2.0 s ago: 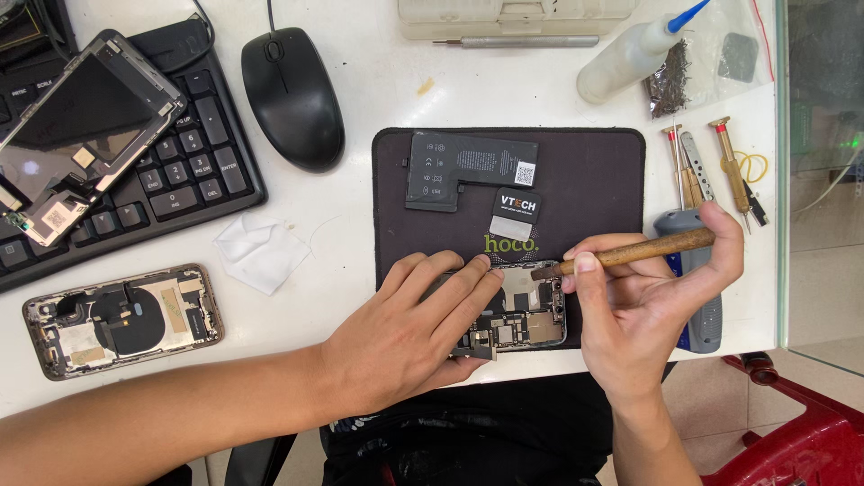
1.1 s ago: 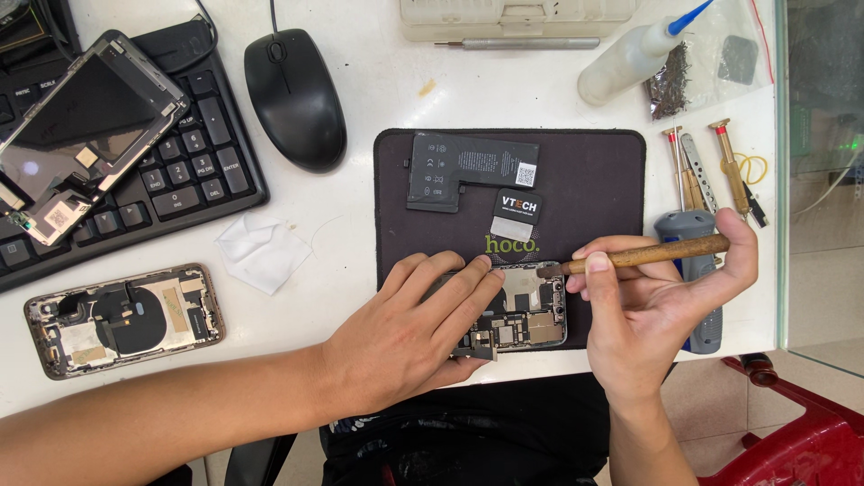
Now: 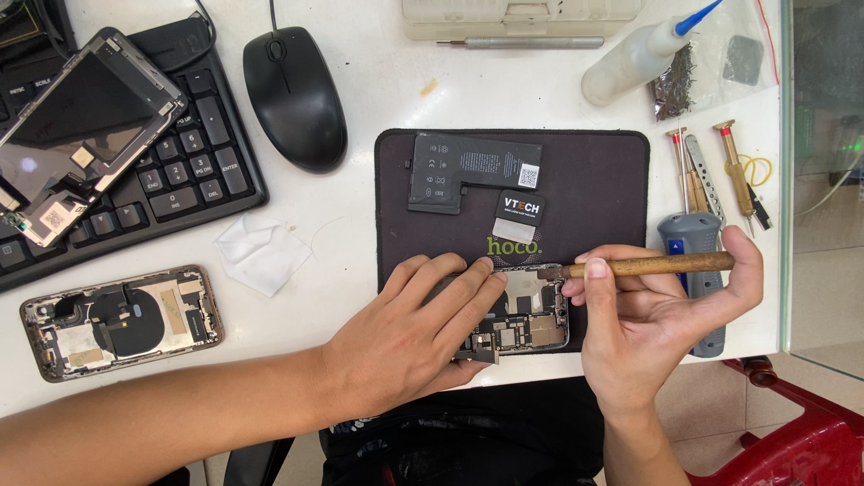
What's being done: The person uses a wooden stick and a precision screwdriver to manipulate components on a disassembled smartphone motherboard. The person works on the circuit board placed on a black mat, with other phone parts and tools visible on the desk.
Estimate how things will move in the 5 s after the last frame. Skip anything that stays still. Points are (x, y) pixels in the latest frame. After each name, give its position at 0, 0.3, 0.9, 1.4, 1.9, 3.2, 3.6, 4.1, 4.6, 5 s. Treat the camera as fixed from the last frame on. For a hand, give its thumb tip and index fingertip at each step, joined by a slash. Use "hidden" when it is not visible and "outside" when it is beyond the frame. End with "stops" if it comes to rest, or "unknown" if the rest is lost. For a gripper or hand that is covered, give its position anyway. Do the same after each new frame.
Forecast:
right hand: (598, 257)/(711, 235) (598, 256)/(709, 236) (598, 255)/(705, 233) (598, 253)/(703, 230) (596, 254)/(700, 225) (599, 251)/(702, 222) (597, 250)/(699, 218) stops

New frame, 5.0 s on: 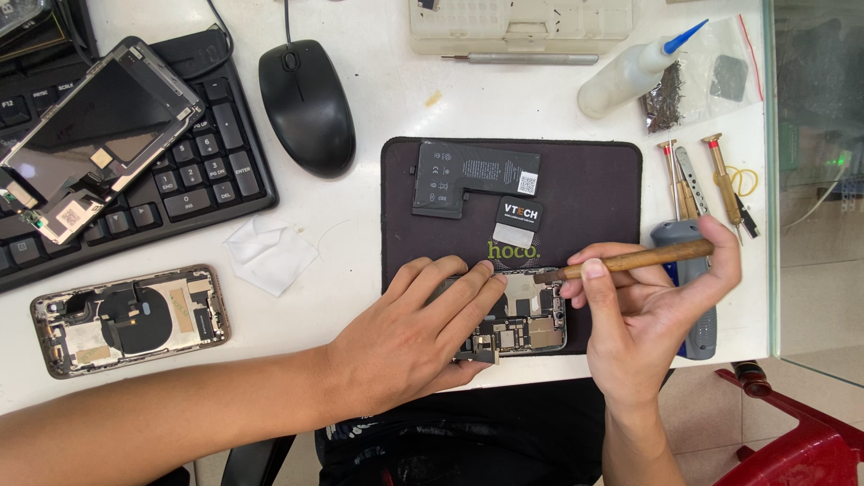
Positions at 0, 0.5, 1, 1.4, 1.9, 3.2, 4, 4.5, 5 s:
wooden-handled scraper tool: (625, 262) (625, 262) (624, 259) (627, 264) (626, 268) (626, 266) (768, 279) (732, 274) (732, 274)
gray and blue electric screwdriver: (690, 278) (690, 278) (690, 278) (690, 278) (690, 278) (690, 278) (690, 278) (690, 278) (710, 289)
left hand: (481, 376)/(499, 282) (478, 377)/(497, 281) (479, 379)/(499, 282) (478, 378)/(497, 281) (475, 376)/(496, 280) (476, 376)/(495, 281) (475, 352)/(493, 267) (462, 342)/(479, 258) (469, 346)/(481, 258)
right hand: (592, 256)/(686, 226) (592, 259)/(690, 225) (594, 258)/(688, 222) (594, 262)/(693, 226) (591, 265)/(690, 230) (585, 264)/(677, 224) (729, 277)/(805, 225) (691, 265)/(729, 230) (677, 282)/(697, 251)

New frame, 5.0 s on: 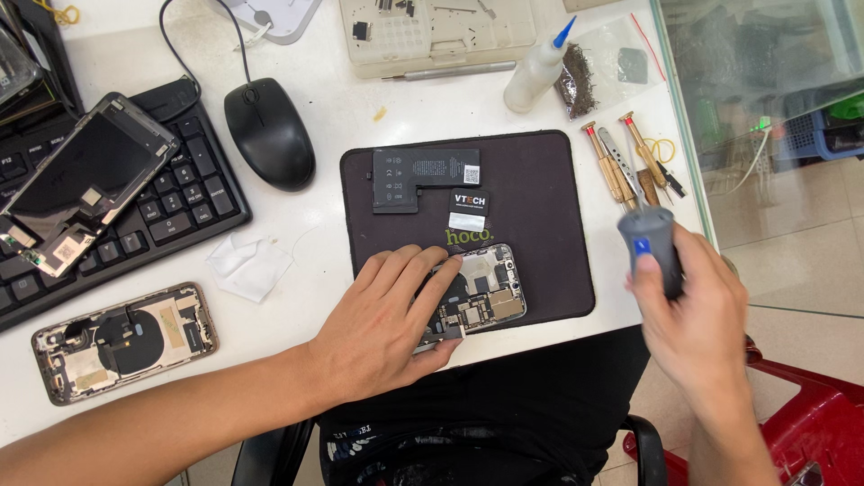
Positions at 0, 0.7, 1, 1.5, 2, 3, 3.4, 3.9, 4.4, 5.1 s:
gray and blue electric screwdriver: (653, 250) (602, 353) (602, 355) (602, 350) (601, 351) (602, 351) (606, 347) stops
left hand: (455, 345)/(454, 259) (456, 350)/(475, 254) stops
right hand: (638, 257)/(653, 227) (603, 371)/(613, 318) (603, 373)/(610, 317) (606, 371)/(610, 311) (606, 373)/(611, 313) (604, 371)/(609, 311) (595, 362)/(620, 320) (593, 363)/(621, 316) (589, 360)/(619, 315) (588, 357)/(616, 313)

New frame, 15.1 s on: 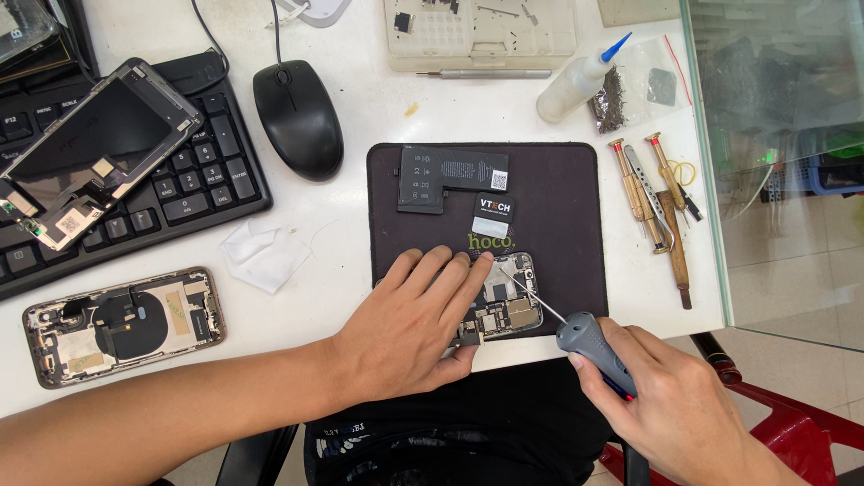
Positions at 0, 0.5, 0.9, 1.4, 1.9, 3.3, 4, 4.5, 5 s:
gray and blue electric screwdriver: (598, 356) (597, 355) (596, 356) (596, 355) (595, 353) (592, 355) (597, 359) (536, 393) (531, 406)
left hand: (467, 350)/(480, 256) (468, 350)/(478, 256) (468, 350)/(480, 257) (468, 349)/(479, 255) (467, 348)/(478, 255) (466, 347)/(479, 253) (474, 352)/(475, 243) (519, 340)/(531, 332) (395, 287)/(421, 296)
right hand: (574, 364)/(600, 323) (572, 365)/(596, 320) (571, 364)/(597, 324) (570, 366)/(594, 323) (568, 362)/(592, 319) (569, 361)/(591, 319) (579, 365)/(588, 326) (548, 396)/(508, 367) (543, 408)/(502, 390)

